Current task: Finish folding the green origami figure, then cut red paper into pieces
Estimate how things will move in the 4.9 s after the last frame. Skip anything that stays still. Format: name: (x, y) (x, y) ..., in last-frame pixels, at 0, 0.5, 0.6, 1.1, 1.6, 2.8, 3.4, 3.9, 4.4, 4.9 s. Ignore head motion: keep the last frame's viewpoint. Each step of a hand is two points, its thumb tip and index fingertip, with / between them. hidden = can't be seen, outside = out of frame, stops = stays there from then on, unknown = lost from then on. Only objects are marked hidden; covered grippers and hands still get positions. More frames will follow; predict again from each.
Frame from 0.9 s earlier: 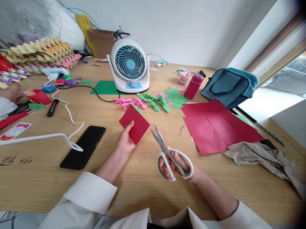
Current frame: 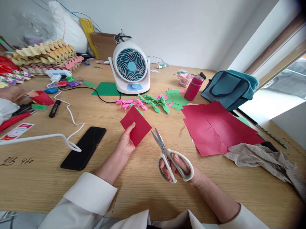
small folded red paper: (136, 126) (136, 126) (136, 126) (136, 126) (136, 126) (136, 126) (138, 126) (142, 128) (147, 128) (150, 125)
white-handled scissors: (169, 157) (169, 157) (169, 158) (169, 157) (169, 157) (169, 157) (170, 156) (170, 155) (173, 152) (173, 151)
left hand: (137, 123)/(138, 122) (136, 122)/(137, 121) (136, 122)/(137, 121) (136, 122)/(137, 121) (136, 123)/(138, 120) (136, 123)/(138, 121) (140, 123)/(141, 122) (143, 125)/(143, 122) (145, 129)/(148, 124) (151, 134)/(152, 130)
right hand: (174, 154)/(162, 168) (174, 154)/(162, 168) (174, 155)/(162, 169) (174, 154)/(162, 168) (174, 154)/(162, 168) (174, 154)/(162, 168) (174, 153)/(163, 167) (175, 151)/(162, 165) (178, 148)/(163, 159) (179, 149)/(164, 157)

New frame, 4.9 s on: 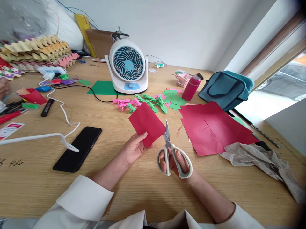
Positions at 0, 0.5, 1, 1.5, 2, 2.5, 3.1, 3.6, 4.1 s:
left hand: (149, 134)/(150, 130) (148, 131)/(135, 112) (145, 130)/(145, 121) (144, 129)/(143, 124) (144, 129)/(142, 123) (143, 129)/(141, 123) (149, 134)/(147, 128) stops
right hand: (177, 150)/(161, 157) (175, 152)/(160, 158) (175, 152)/(159, 160) (175, 152)/(160, 161) (174, 153)/(163, 162) (172, 153)/(162, 164) (175, 150)/(163, 160) stops

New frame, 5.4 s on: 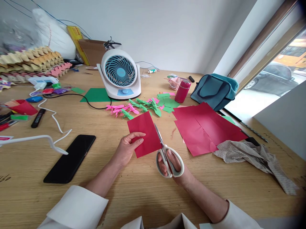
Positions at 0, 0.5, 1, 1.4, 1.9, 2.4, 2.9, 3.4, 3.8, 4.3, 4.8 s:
small folded red paper: (144, 134) (145, 134) (141, 135) (151, 146) (154, 142) (154, 140) (147, 137) (133, 131) (132, 131) (135, 130) (136, 129)
white-handled scissors: (165, 151) (165, 151) (177, 140) (173, 142) (176, 137) (170, 139) (173, 138) (164, 157) (163, 159) (163, 157) (164, 155)
left hand: (144, 139)/(144, 135) (144, 140)/(143, 135) (138, 136)/(141, 132) (145, 141)/(153, 146) (154, 147)/(153, 140) unknown
right hand: (167, 149)/(159, 161) (167, 149)/(159, 160) (169, 150)/(167, 143) (166, 147)/(169, 140) (165, 146)/(170, 139) (163, 147)/(167, 143) (164, 146)/(168, 142) (169, 154)/(157, 168) (167, 154)/(157, 170) (166, 152)/(156, 166) (167, 152)/(157, 164)

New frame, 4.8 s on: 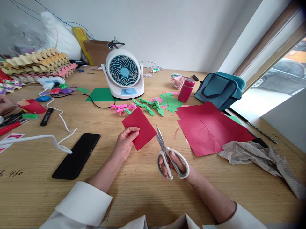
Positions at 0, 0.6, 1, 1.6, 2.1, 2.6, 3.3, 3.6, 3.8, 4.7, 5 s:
small folded red paper: (139, 128) (138, 128) (138, 128) (143, 131) (142, 130) (140, 130) (142, 131) (141, 131) (143, 132) (152, 138) (153, 137)
white-handled scissors: (167, 155) (168, 154) (167, 155) (168, 153) (169, 152) (167, 156) (176, 144) (177, 133) (187, 129) (203, 136) (203, 136)
left hand: (140, 133)/(138, 129) (139, 132)/(137, 130) (139, 132)/(137, 129) (143, 135)/(142, 134) (143, 135)/(142, 134) (142, 134)/(140, 132) (142, 134)/(142, 133) (141, 133)/(141, 129) (144, 135)/(141, 123) (152, 140)/(148, 129) (152, 141)/(149, 132)
right hand: (170, 152)/(160, 163) (169, 152)/(161, 163) (168, 152)/(162, 165) (169, 151)/(161, 163) (168, 150)/(162, 162) (167, 152)/(161, 164) (174, 144)/(167, 150) (176, 142)/(180, 144) (187, 136)/(189, 134) (167, 146)/(165, 146) (163, 149)/(169, 154)

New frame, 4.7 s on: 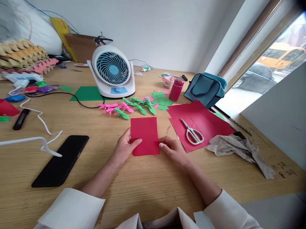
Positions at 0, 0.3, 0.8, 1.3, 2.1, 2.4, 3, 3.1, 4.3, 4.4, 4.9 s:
small folded red paper: (144, 136) (145, 136) (143, 135) (144, 135) (124, 131) (122, 133) (115, 137) (115, 137) (111, 137) stops
white-handled scissors: (192, 132) (192, 132) (192, 132) (192, 132) (188, 127) (190, 130) (209, 127) (211, 129) (211, 134) stops
red paper sheet: (189, 134) (189, 134) (189, 134) (189, 134) (189, 134) (189, 134) (189, 134) (189, 134) (161, 132) (153, 138) (140, 142)
left hand: (144, 138)/(140, 127) (145, 139)/(141, 131) (142, 137)/(139, 132) (142, 137)/(140, 133) (123, 129)/(119, 123) unknown
right hand: (160, 143)/(158, 144) (156, 146)/(162, 151) (159, 142)/(165, 150) (159, 142)/(160, 149) (186, 130)/(184, 126) (191, 132)/(193, 132) (209, 130)/(213, 131) (210, 131)/(215, 132) (163, 143)/(161, 145) (152, 150)/(151, 152) (149, 157)/(144, 153)

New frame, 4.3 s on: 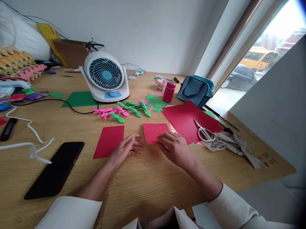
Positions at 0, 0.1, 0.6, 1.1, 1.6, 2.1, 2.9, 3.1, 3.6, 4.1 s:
red paper sheet: (156, 133) (149, 139) (137, 144) (140, 142) (143, 151) (137, 147) (139, 139) (140, 138) (142, 140) (144, 142)
left hand: (136, 137)/(140, 137) (132, 134)/(138, 133) (131, 137)/(123, 124) (129, 137)/(128, 130) (136, 142)/(136, 136) (130, 136)/(130, 131) (131, 136)/(132, 133) unknown
right hand: (159, 143)/(157, 145) (149, 151)/(148, 153) (147, 158)/(141, 155) (157, 144)/(153, 141) (153, 147)/(150, 143) (154, 150)/(145, 147) (155, 141)/(151, 145) (155, 139)/(155, 145) (155, 137)/(160, 143) (157, 136)/(161, 141)

